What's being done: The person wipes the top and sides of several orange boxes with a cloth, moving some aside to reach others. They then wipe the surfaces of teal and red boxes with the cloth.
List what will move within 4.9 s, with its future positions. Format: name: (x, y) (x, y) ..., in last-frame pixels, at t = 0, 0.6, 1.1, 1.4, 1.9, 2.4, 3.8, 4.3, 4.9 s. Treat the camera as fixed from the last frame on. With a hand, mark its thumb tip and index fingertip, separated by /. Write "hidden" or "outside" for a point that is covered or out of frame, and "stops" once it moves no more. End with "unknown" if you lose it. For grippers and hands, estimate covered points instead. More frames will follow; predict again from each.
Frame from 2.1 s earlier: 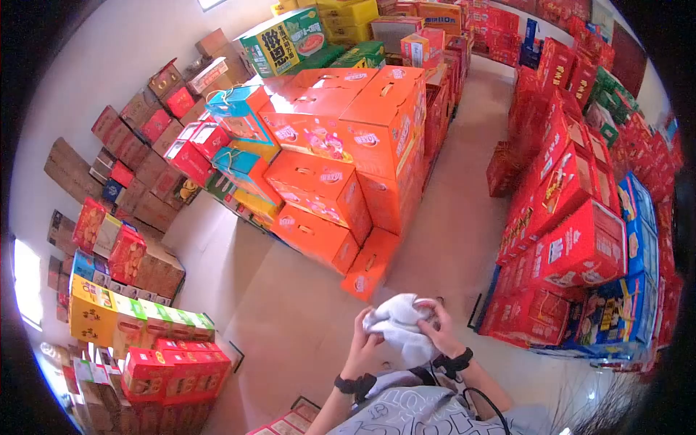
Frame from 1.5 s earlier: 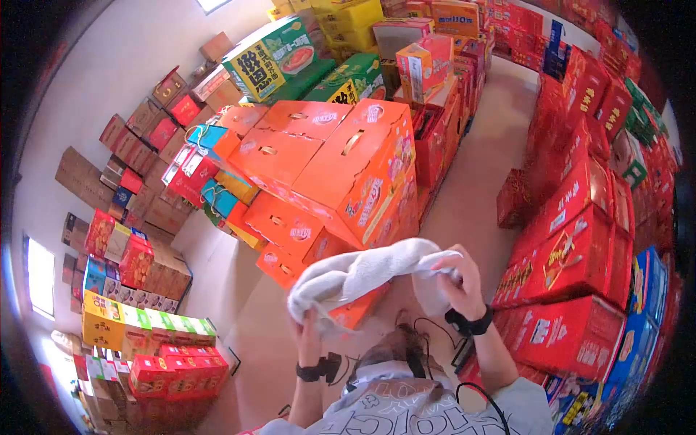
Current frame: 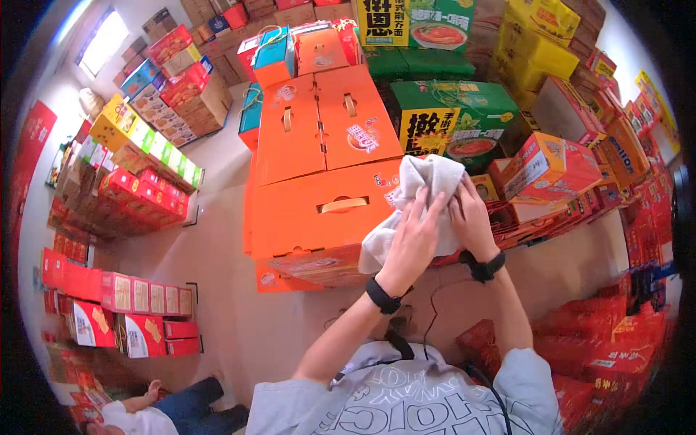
white cloth: (419, 207) (392, 260) (318, 237) (325, 275) (228, 256) (278, 251) (278, 270) (240, 230) (236, 274)
left hand: (433, 232)/(441, 194) (380, 281)/(395, 267) (272, 279)/(277, 271) (289, 293)/(295, 287) (200, 252)/(202, 237) (272, 258)/(274, 245) (280, 272)/(278, 246) (243, 254)/(246, 231) (237, 297)/(241, 270)
right hand: (453, 198)/(455, 174) (402, 270)/(403, 256) (332, 273)/(317, 253) (315, 284)/(310, 274) (215, 280)/(212, 262) (245, 266)/(234, 245) (252, 254)/(264, 237) (221, 267)/(216, 246) (225, 296)/(225, 286)

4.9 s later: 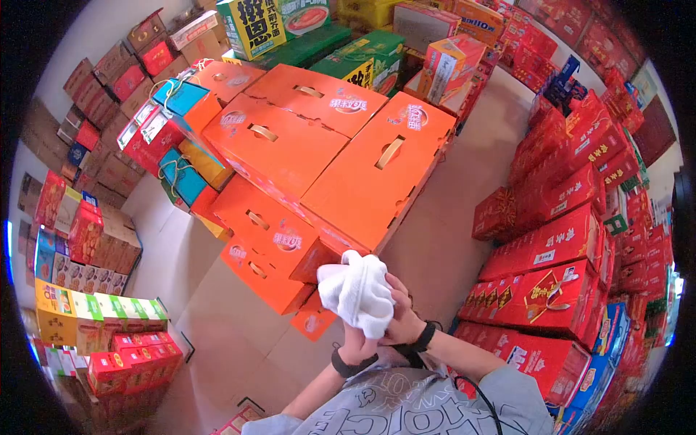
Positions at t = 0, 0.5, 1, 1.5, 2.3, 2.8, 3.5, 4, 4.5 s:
white cloth: (357, 291) (392, 247) (434, 179) (447, 152) (433, 122) (423, 120) (442, 152) (466, 167) (428, 245)
left hand: (371, 314)/(351, 287) (420, 262)/(417, 240) (456, 193)/(448, 172) (474, 169)/(459, 150) (470, 114)/(460, 98) (464, 120)/(454, 101) (459, 147)/(443, 146) (463, 174)/(453, 171) (398, 296)/(379, 299)
right hand: (369, 321)/(377, 299) (405, 234)/(402, 216) (441, 174)/(452, 157) (456, 149)/(446, 141) (437, 114)/(424, 111) (420, 118)/(409, 117) (456, 154)/(444, 149) (498, 188)/(480, 193) (460, 203)/(458, 191)

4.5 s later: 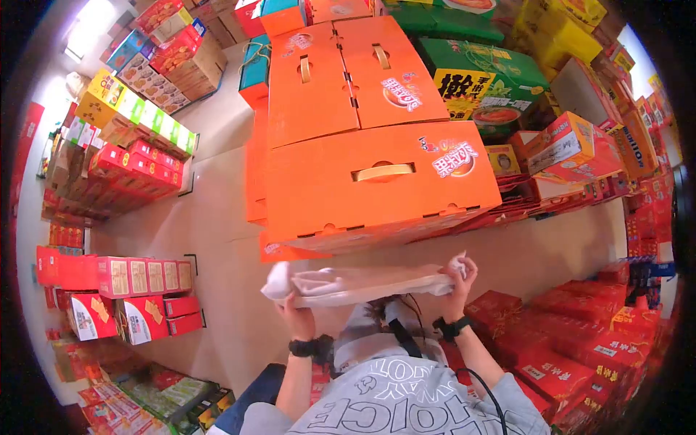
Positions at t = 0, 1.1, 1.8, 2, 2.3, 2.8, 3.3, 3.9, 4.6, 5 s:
white cloth: (359, 285) (336, 269) (329, 268) (346, 283) (418, 267) (439, 234) (427, 247) (397, 254) (353, 258) (339, 261)
left hand: (291, 294)/(279, 281) (323, 270)/(327, 267) (312, 259)/(317, 255) (322, 288)/(320, 274) (387, 312)/(400, 296) (427, 258)/(437, 246) (416, 284)/(415, 272) (371, 287)/(366, 281) (327, 267)/(327, 262) (326, 270)/(324, 269)
right hand: (435, 281)/(443, 271) (371, 270)/(371, 265) (354, 276)/(354, 261) (389, 285)/(395, 277) (495, 250)/(513, 247) (465, 206)/(453, 199) (467, 224)/(467, 210) (449, 250)/(451, 242) (386, 251)/(386, 246) (382, 262)/(387, 255)

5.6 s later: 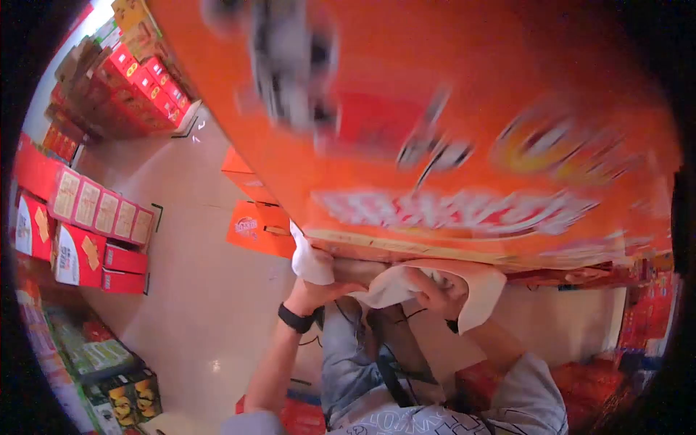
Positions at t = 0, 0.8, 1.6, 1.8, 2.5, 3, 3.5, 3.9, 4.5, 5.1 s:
white cloth: (391, 281) (426, 280) (472, 302) (517, 278) (430, 278) (381, 289) (358, 275) (361, 288) (386, 283) (412, 279)
left hand: (362, 287)/(340, 241) (370, 283)/(369, 267) (458, 309)/(465, 293) (497, 309)/(509, 294) (430, 283)/(430, 267) (328, 281)/(330, 259) (316, 253)/(324, 247) (326, 274)/(328, 261) (404, 290)/(402, 283) (302, 256)/(294, 238)
right hand: (410, 285)/(402, 259) (454, 284)/(457, 275) (498, 298)/(514, 294) (522, 269)/(535, 256) (457, 275)/(471, 266) (421, 305)/(448, 292) (371, 288)/(371, 276) (380, 290)/(378, 280) (411, 285)/(416, 275) (493, 267)/(504, 253)

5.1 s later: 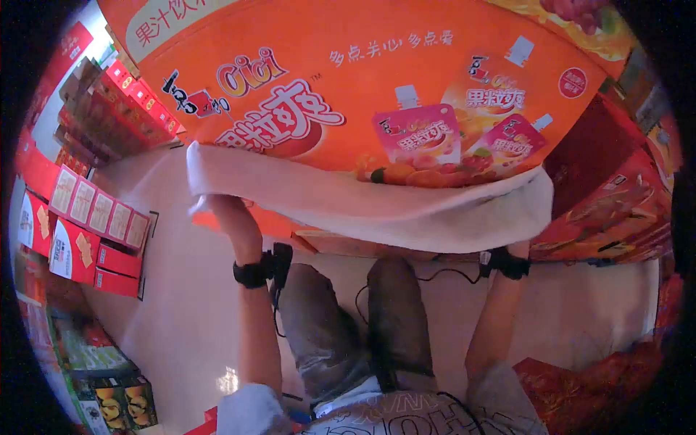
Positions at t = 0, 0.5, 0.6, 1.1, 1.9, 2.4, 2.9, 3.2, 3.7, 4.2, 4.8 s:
white cloth: (370, 209) (383, 222) (378, 232) (262, 245) (260, 233) (514, 221) (484, 223) (505, 229) (464, 244) (492, 226) (431, 238)
left hand: (216, 186)/(216, 172) (260, 221)/(256, 208) (256, 232)/(245, 215) (263, 254)/(251, 234) (257, 233)/(263, 220) (425, 277)/(456, 234) (502, 188)/(546, 164) (480, 198)/(514, 182) (477, 239)/(515, 220) (436, 238)/(422, 197) (407, 268)/(394, 233)
right hand: (509, 187)/(520, 165) (479, 232)/(493, 214) (480, 235)/(500, 214) (287, 275)/(258, 239) (342, 222)/(344, 172) (496, 246)/(530, 230) (503, 190)/(498, 174) (525, 215)/(518, 202) (470, 246)/(471, 233) (459, 229)/(490, 214) (399, 254)/(395, 242)

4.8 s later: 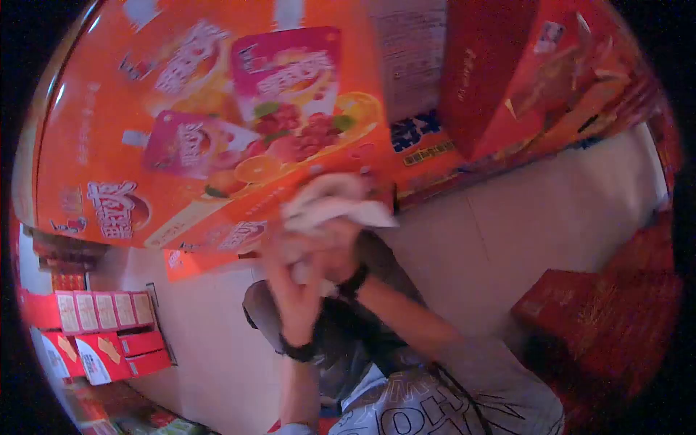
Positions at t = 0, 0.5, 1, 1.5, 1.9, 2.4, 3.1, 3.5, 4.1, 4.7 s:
white cloth: (332, 212) (276, 222) (193, 258) (185, 244) (220, 243) (170, 243) (222, 269) (233, 266) (239, 266) (317, 241)
left hand: (318, 256)/(287, 226) (284, 262)/(250, 234) (204, 268)/(178, 257) (162, 230)/(167, 223) (201, 227)/(210, 222) (145, 233)/(158, 216) (207, 264)/(215, 253) (222, 259)/(225, 255) (259, 278)/(254, 260) (232, 272)/(234, 256)
right hand: (300, 246)/(294, 234) (260, 256)/(256, 233) (220, 290)/(191, 271) (276, 222)/(255, 225) (279, 217)/(260, 224) (273, 219)/(259, 224) (277, 221)/(261, 226) (296, 242)/(281, 239) (249, 280)/(226, 279) (342, 233)/(321, 234)

